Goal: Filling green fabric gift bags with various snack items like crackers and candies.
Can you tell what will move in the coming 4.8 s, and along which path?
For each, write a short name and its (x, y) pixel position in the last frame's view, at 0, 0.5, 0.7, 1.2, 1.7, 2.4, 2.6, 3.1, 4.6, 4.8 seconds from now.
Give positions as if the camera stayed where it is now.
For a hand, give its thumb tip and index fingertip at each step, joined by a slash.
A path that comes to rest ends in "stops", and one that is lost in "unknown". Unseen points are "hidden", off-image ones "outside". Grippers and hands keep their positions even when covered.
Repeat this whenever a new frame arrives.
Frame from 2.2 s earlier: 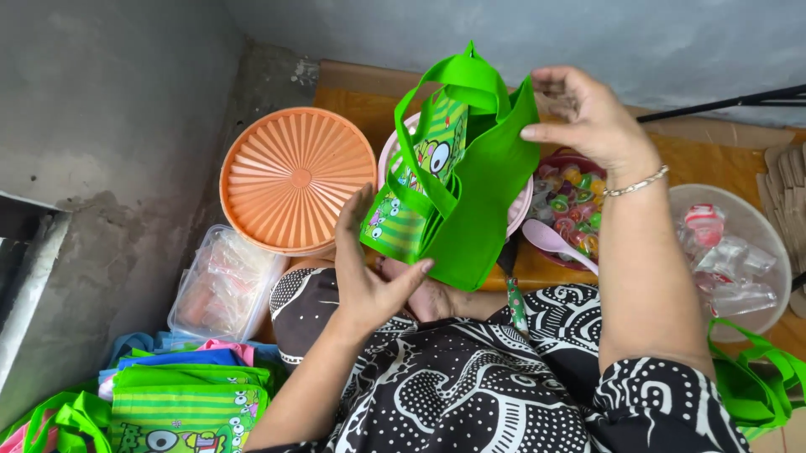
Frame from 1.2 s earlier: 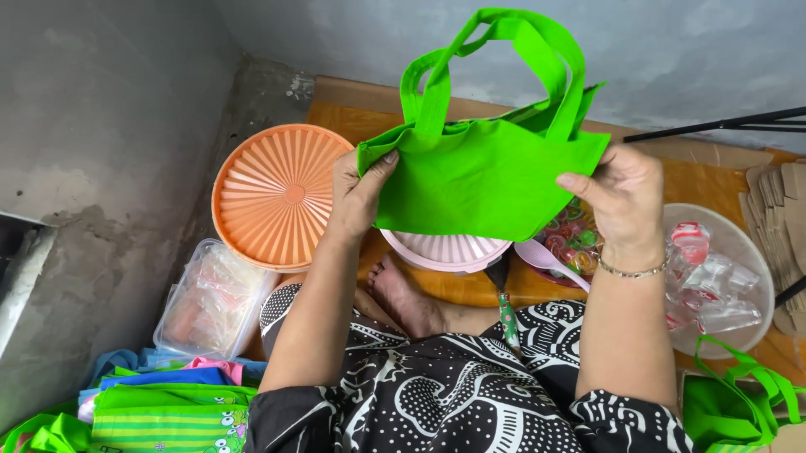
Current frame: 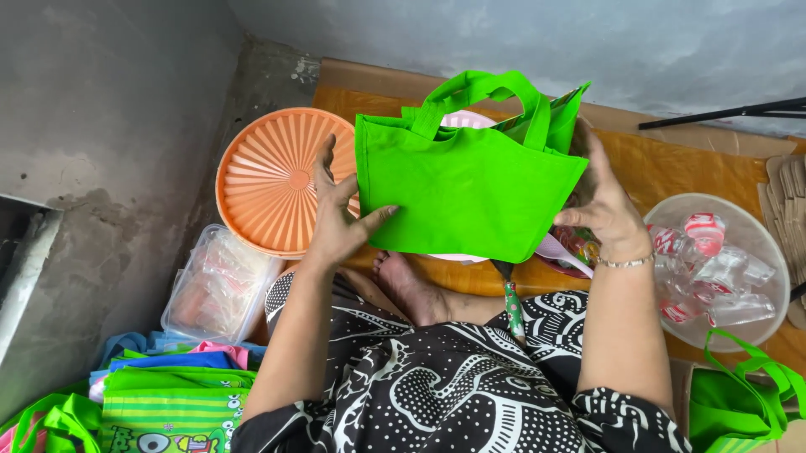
green Keroppi fabric gift bag: (463, 182) (465, 166) (465, 166) (479, 180) (473, 198) (461, 188) (472, 187) (493, 196) (494, 182) (450, 176)
feather duster with green floral handle: (505, 271) (505, 271) (505, 271) (505, 271) (505, 271) (505, 271) (505, 271) (508, 265) (402, 247) (519, 171)
left hand: (394, 205)/(379, 183) (395, 147)/(392, 162) (395, 146)/(392, 161) (403, 170)/(398, 183) (399, 190)/(387, 197) (395, 180)/(396, 177) (400, 183)/(402, 173) (432, 170)/(432, 154) (405, 186)/(411, 179) (389, 169)/(408, 170)
right hand: (533, 222)/(567, 118) (556, 201)/(578, 104) (514, 213)/(554, 169) (549, 191)/(573, 179) (532, 223)/(536, 213) (522, 167)/(528, 134) (543, 152)/(558, 128) (521, 326)/(534, 306) (511, 329)/(506, 312) (533, 262)/(535, 249)

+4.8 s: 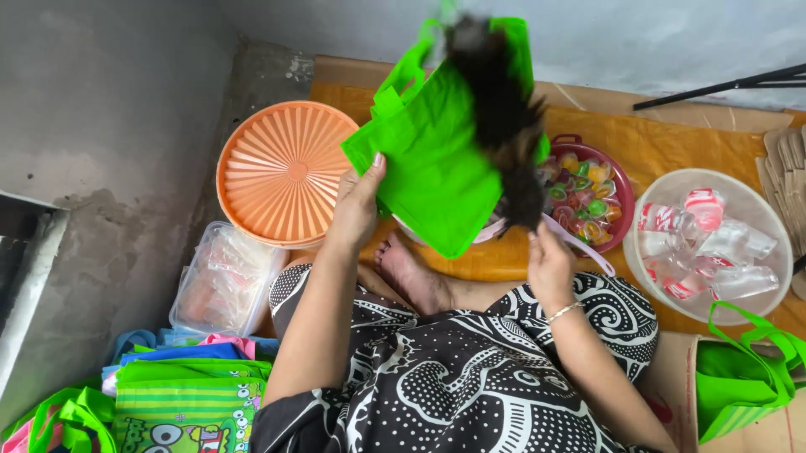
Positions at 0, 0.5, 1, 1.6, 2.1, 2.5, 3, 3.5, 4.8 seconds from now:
green Keroppi fabric gift bag: (441, 151) (421, 134) (422, 133) (435, 129) (433, 124) (416, 129) (431, 124) (474, 144) (469, 152)
feather duster with green floral handle: (510, 145) (503, 146) (488, 145) (558, 157) (555, 158) (513, 172) (523, 169) (748, 158) (705, 102)
left hand: (380, 146)/(400, 148) (358, 139)/(382, 127) (393, 153)/(397, 144) (372, 135)/(388, 127) (364, 135)/(387, 131) (348, 153)/(373, 146) (396, 161)/(397, 143) (402, 108)/(398, 89) (381, 87)/(353, 55)
right hand: (531, 239)/(532, 226) (530, 250)/(529, 236) (519, 254)/(516, 235) (551, 235)/(549, 217) (552, 246)/(554, 231) (523, 267)/(524, 250) (533, 266)/(527, 253) (608, 226)/(594, 246) (563, 192)/(580, 201)

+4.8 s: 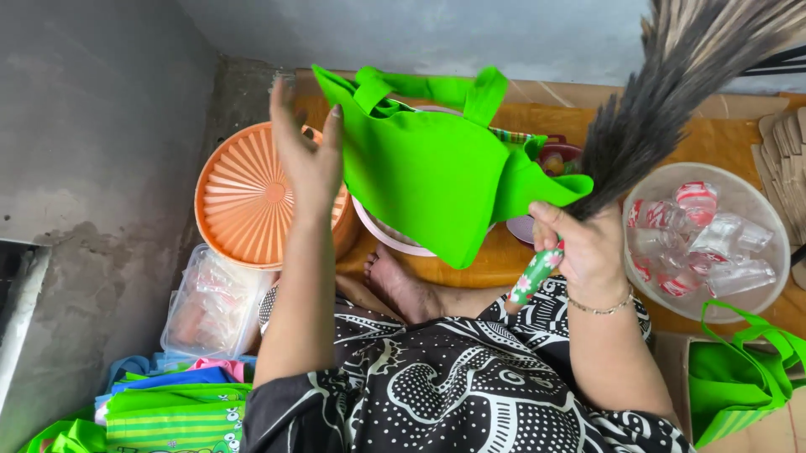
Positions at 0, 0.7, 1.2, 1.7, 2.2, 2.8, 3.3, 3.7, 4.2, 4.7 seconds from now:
green Keroppi fabric gift bag: (435, 170) (434, 184) (435, 183) (440, 191) (412, 174) (399, 186) (405, 188) (389, 170) (373, 169) (360, 187)
feather duster with green floral handle: (642, 126) (622, 139) (601, 126) (615, 137) (563, 140) (465, 167) (410, 182) (454, 172) (464, 163) (379, 166)
left hand: (340, 112)/(309, 82) (416, 224)/(411, 223) (416, 237)/(366, 206) (379, 214)/(372, 224) (443, 223)/(426, 215) (399, 210)/(387, 193) (407, 212)/(400, 221) (350, 207)/(386, 195) (321, 201)/(368, 198) (297, 201)/(338, 196)
right hand: (532, 206)/(549, 215) (543, 214)/(531, 218) (504, 197)/(530, 175) (506, 206)/(518, 193) (478, 222)/(480, 214) (473, 248)/(460, 245) (458, 288)/(446, 252) (475, 285)/(469, 246) (489, 272)/(478, 236) (457, 287)/(443, 250)

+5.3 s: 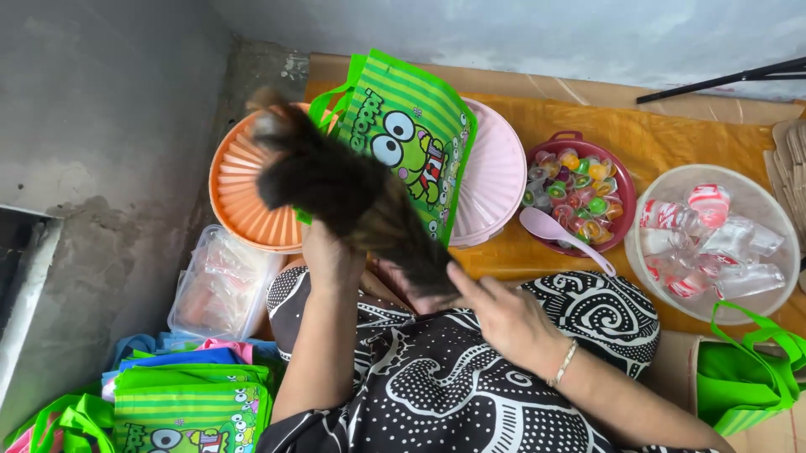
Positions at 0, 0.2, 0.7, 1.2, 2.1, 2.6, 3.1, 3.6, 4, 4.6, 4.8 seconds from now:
green Keroppi fabric gift bag: (403, 145) (390, 159) (392, 165) (406, 176) (383, 154) (425, 141) (425, 148) (432, 172) (438, 171) (428, 174) (443, 152)
feather duster with green floral handle: (371, 214) (515, 168) (514, 174) (523, 184) (466, 249) (557, 201) (564, 192) (575, 185) (501, 244) (497, 252) (497, 252)
left hand: (324, 173)/(323, 173) (328, 178)/(324, 171) (347, 184)/(318, 170) (383, 122)/(356, 138) (390, 98)/(364, 72) (397, 99)/(412, 93) (411, 113)/(429, 102) (433, 150)/(418, 134) (439, 144)/(446, 114) (401, 153)/(396, 131) (404, 251)/(445, 168)
right hand: (484, 294)/(456, 262) (534, 236)/(523, 201) (531, 248)/(525, 216) (533, 269)/(530, 237) (523, 315)/(507, 278) (580, 273)/(580, 238) (583, 291)/(582, 261) (566, 255)/(571, 233) (506, 258)/(511, 238) (484, 156)/(494, 152) (499, 133)/(499, 115)

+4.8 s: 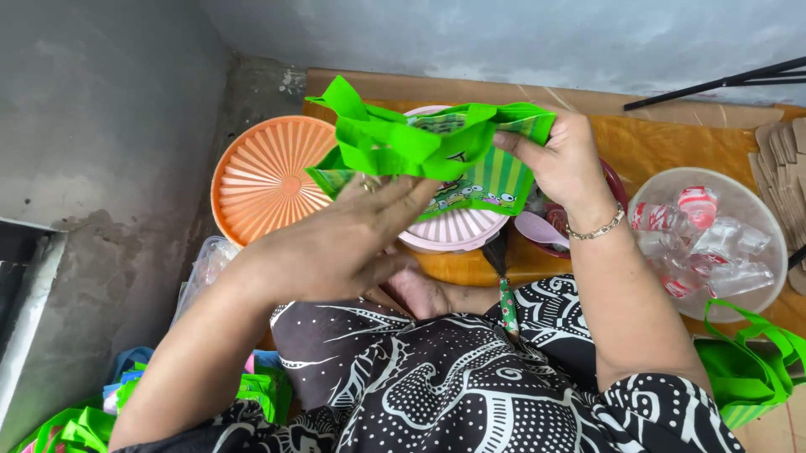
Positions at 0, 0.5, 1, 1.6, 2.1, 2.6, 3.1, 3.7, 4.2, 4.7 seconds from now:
green Keroppi fabric gift bag: (441, 157) (433, 164) (433, 174) (569, 189) outside outside (770, 440) (761, 432) (783, 395) (779, 400)
green striped fabric gift bag: (746, 377) (746, 377) (746, 377) (746, 377) (746, 377) (746, 377) (746, 377) (746, 377) (771, 351) (752, 351)
left hand: (406, 251)/(444, 171) (364, 182)/(320, 107) (360, 155)/(354, 145) (535, 177)/(495, 172) outside outside (716, 431)/(707, 419) (701, 412)/(698, 413) (724, 365)/(706, 361) (733, 375)/(721, 362)
right hand: (493, 138)/(493, 121) (497, 133)/(505, 114) (515, 166)/(521, 137) (710, 137)/(711, 122) unknown

